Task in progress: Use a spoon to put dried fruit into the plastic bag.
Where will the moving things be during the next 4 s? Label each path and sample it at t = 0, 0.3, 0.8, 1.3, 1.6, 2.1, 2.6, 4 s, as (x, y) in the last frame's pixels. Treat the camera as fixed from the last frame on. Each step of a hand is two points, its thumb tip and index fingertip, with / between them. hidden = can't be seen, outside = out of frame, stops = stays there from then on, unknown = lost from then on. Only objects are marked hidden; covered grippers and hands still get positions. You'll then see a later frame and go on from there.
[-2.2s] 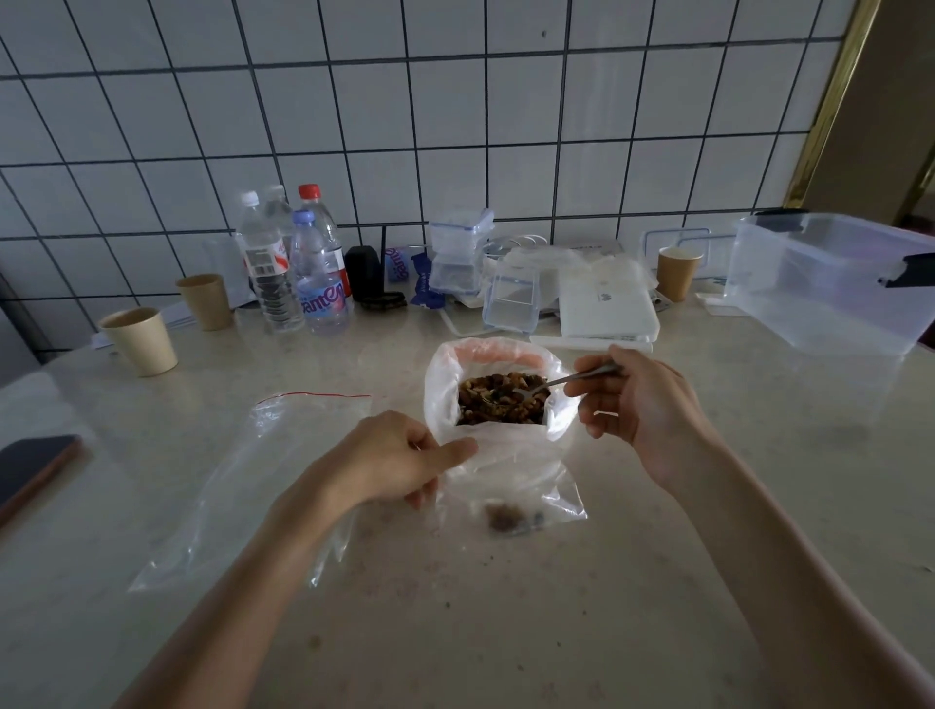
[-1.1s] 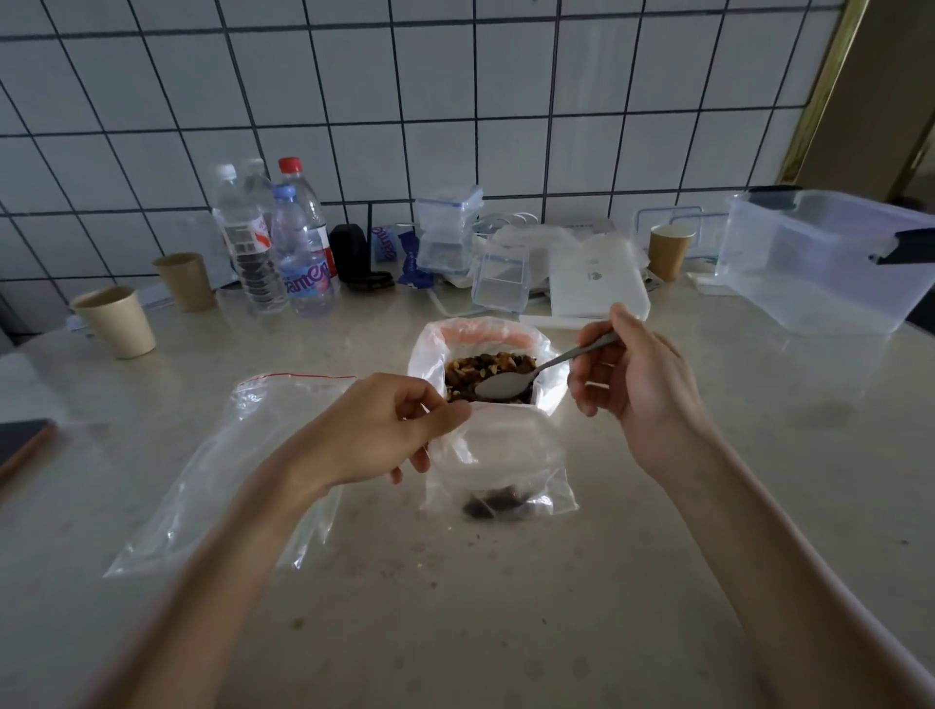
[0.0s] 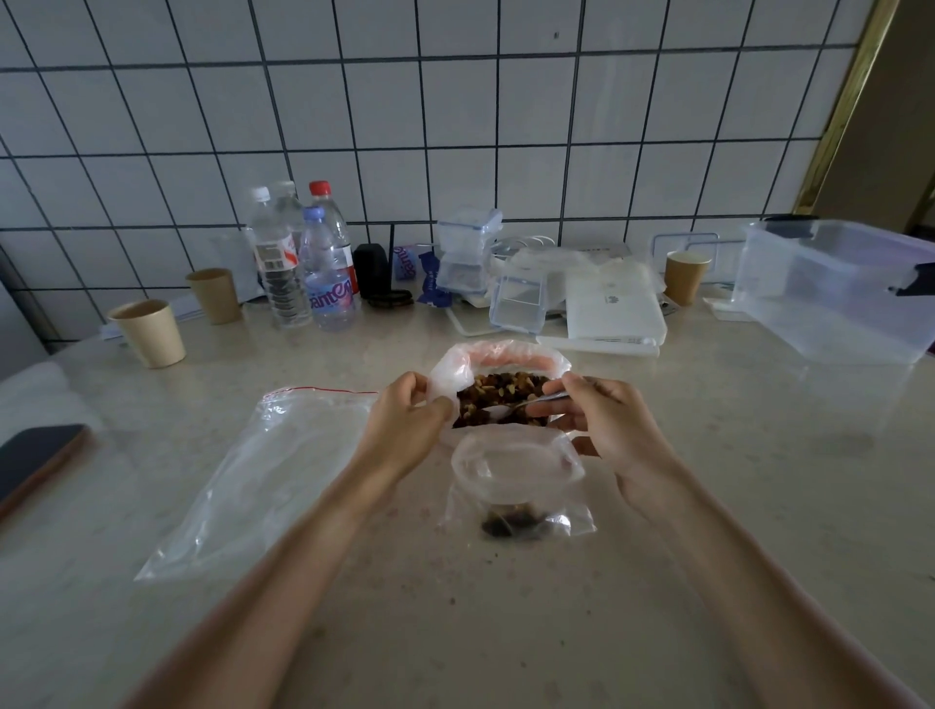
metal spoon: (533, 402) (532, 401) (544, 384) (569, 397) (537, 422) (563, 376) (544, 398) (536, 399)
left hand: (454, 402)/(447, 402) (456, 399)/(455, 389) (453, 386)/(443, 391) (491, 427)/(477, 443) (490, 423)/(486, 432) (472, 412)/(462, 423) (465, 345)/(425, 325) (465, 353)/(476, 355)
right hand: (567, 375)/(542, 395) (565, 383)/(535, 395) (599, 366)/(564, 380) (629, 337)/(599, 371) (577, 349)/(554, 393) (636, 333)/(600, 362) (592, 363)/(561, 390) (563, 387)/(537, 396)

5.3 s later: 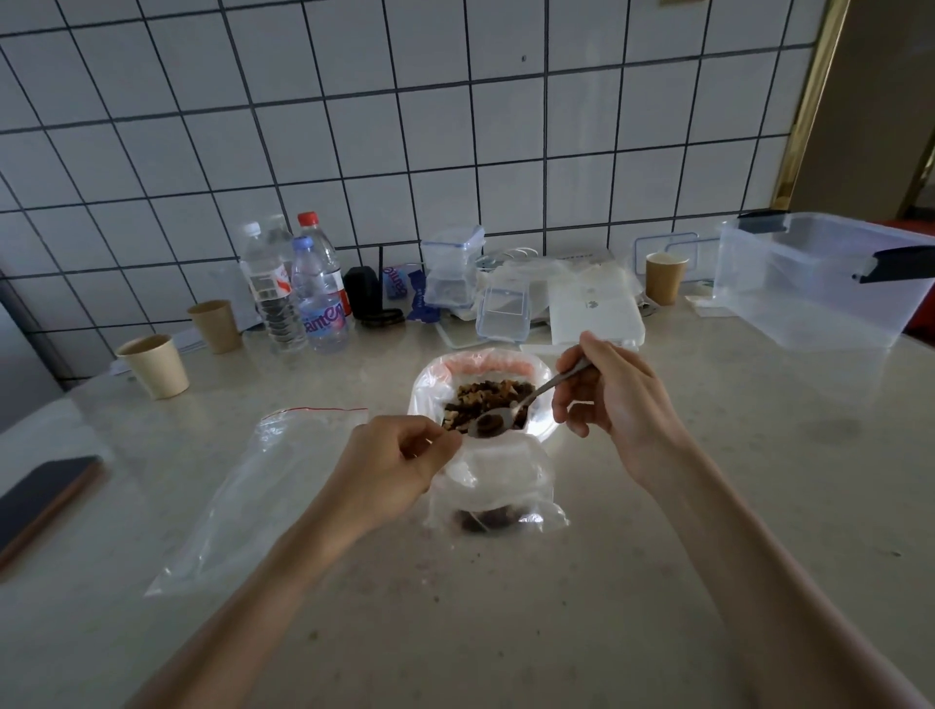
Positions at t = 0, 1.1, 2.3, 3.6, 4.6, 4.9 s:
left hand: (458, 430)/(455, 454) (449, 394)/(434, 401) (432, 384)/(444, 391) (432, 401)/(430, 414) (437, 405)/(418, 423) (462, 397)/(438, 409)
right hand: (582, 335)/(557, 371) (568, 360)/(553, 391) (551, 393)/(534, 399) (580, 351)/(557, 365) (596, 339)/(572, 362) (577, 363)/(554, 389)

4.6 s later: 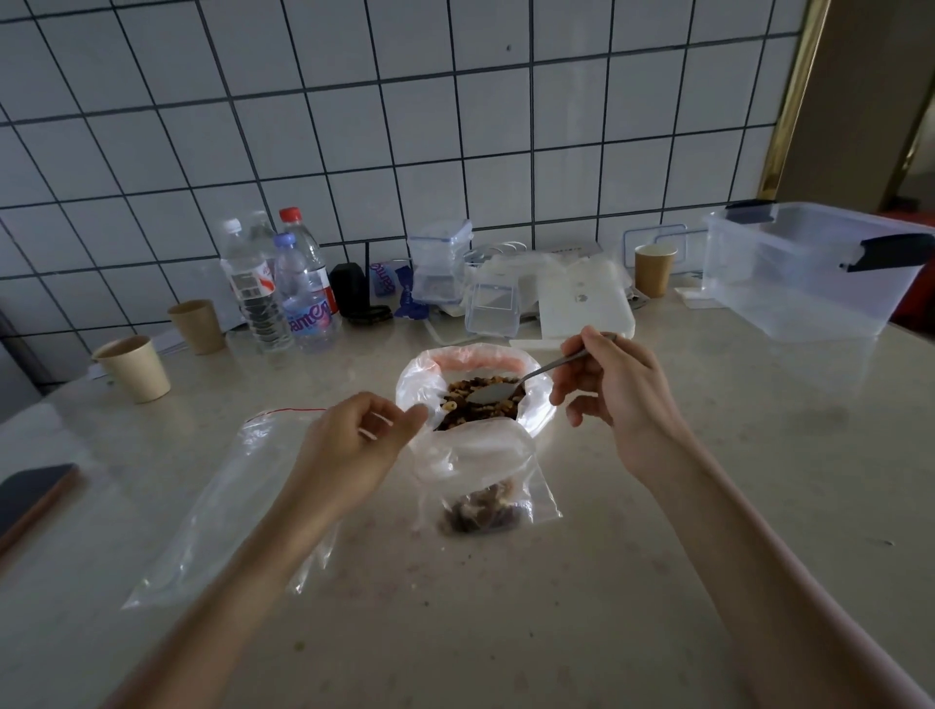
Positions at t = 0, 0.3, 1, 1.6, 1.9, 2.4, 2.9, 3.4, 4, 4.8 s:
metal spoon: (529, 376) (534, 393) (510, 403) (509, 400) (509, 400) (514, 374) (523, 385) (511, 392) (529, 396) (505, 403)
left hand: (424, 404)/(405, 423) (451, 394)/(427, 408) (429, 406)/(432, 386) (437, 404)/(440, 389) (442, 394)/(440, 386) (414, 383)/(402, 367) (434, 445)/(428, 472) (419, 440)/(417, 460) (442, 400)/(412, 427) (438, 409)/(428, 411)
right hand: (585, 333)/(562, 357) (567, 358)/(544, 384) (530, 382)/(517, 402) (536, 380)/(516, 394) (536, 384)/(514, 397) (563, 355)/(535, 369) (566, 334)/(540, 367) (563, 323)/(538, 366) (560, 366)/(532, 391) (524, 375)/(509, 399)

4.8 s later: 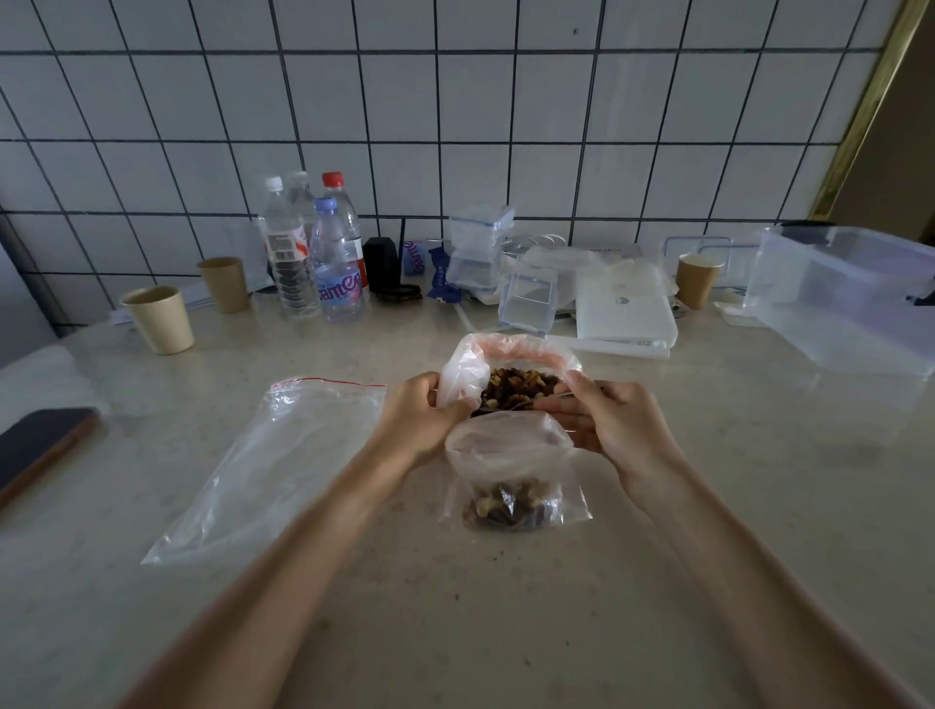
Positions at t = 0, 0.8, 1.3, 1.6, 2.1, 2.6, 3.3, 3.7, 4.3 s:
metal spoon: (546, 399) (555, 388) (552, 386) (555, 370) (567, 361) (583, 407) (579, 383) (559, 401) (547, 398)
left hand: (474, 397)/(462, 397) (470, 390)/(464, 398) (473, 388)/(466, 394) (460, 369)/(453, 383) (474, 382)/(455, 404) (499, 409)/(494, 422) (459, 367)/(425, 376) (467, 391)/(458, 399) (472, 381)/(473, 373)
right hand: (570, 372)/(551, 396) (584, 362)/(571, 384) (581, 376)/(559, 386) (599, 357)/(575, 369) (630, 332)/(596, 354) (621, 329)/(606, 380) (649, 342)/(615, 369) (581, 369)/(559, 398) (584, 372)/(564, 392)

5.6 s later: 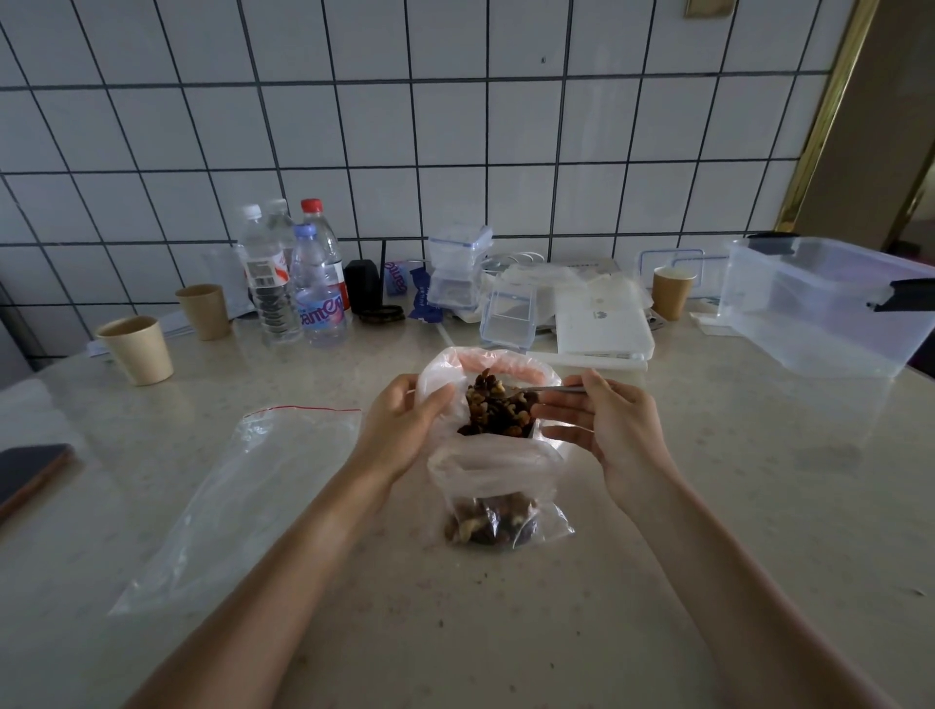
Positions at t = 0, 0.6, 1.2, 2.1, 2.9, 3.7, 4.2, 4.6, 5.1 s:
metal spoon: (535, 389) (556, 386) (571, 441) (554, 412) (546, 411) (538, 406) (540, 396) (541, 388) (548, 382)
left hand: (448, 379)/(441, 382) (459, 406)/(435, 422) (469, 431)/(464, 444) (445, 396)/(419, 409) (447, 404)/(447, 398) (463, 399)/(457, 394) (444, 387)/(442, 385) (444, 387)/(421, 375) (447, 418)/(432, 476)
right hand: (585, 377)/(558, 388) (610, 356)/(579, 378) (591, 350)/(584, 404) (587, 376)/(562, 404) (578, 383)/(560, 408) (570, 371)/(554, 400) (577, 382)/(554, 395) (593, 368)/(565, 386) (605, 338)/(574, 368)

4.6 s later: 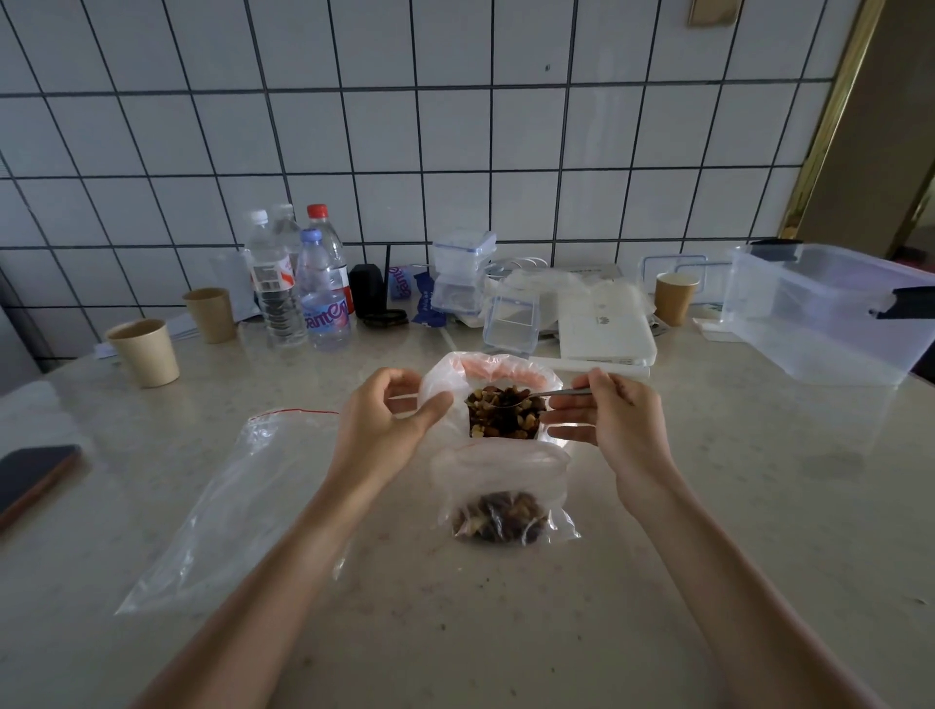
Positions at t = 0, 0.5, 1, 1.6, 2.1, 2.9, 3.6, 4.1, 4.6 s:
metal spoon: (544, 393) (550, 388) (533, 422) (550, 401) (533, 422) (533, 413) (542, 402) (539, 379) (549, 417)
left hand: (447, 392)/(424, 379) (450, 423)/(435, 481) (458, 430)/(457, 464) (455, 374)/(413, 375) (455, 419)/(446, 413) (459, 392)/(464, 391) (450, 386)/(455, 391) (446, 381)/(428, 376) (462, 428)/(464, 452)
right hand: (595, 374)/(568, 391) (607, 345)/(576, 374) (573, 351)/(552, 393) (613, 359)/(579, 387) (553, 405)/(540, 415) (554, 409)/(537, 416) (579, 400)/(562, 401) (596, 367)/(572, 372) (598, 368)/(583, 390)

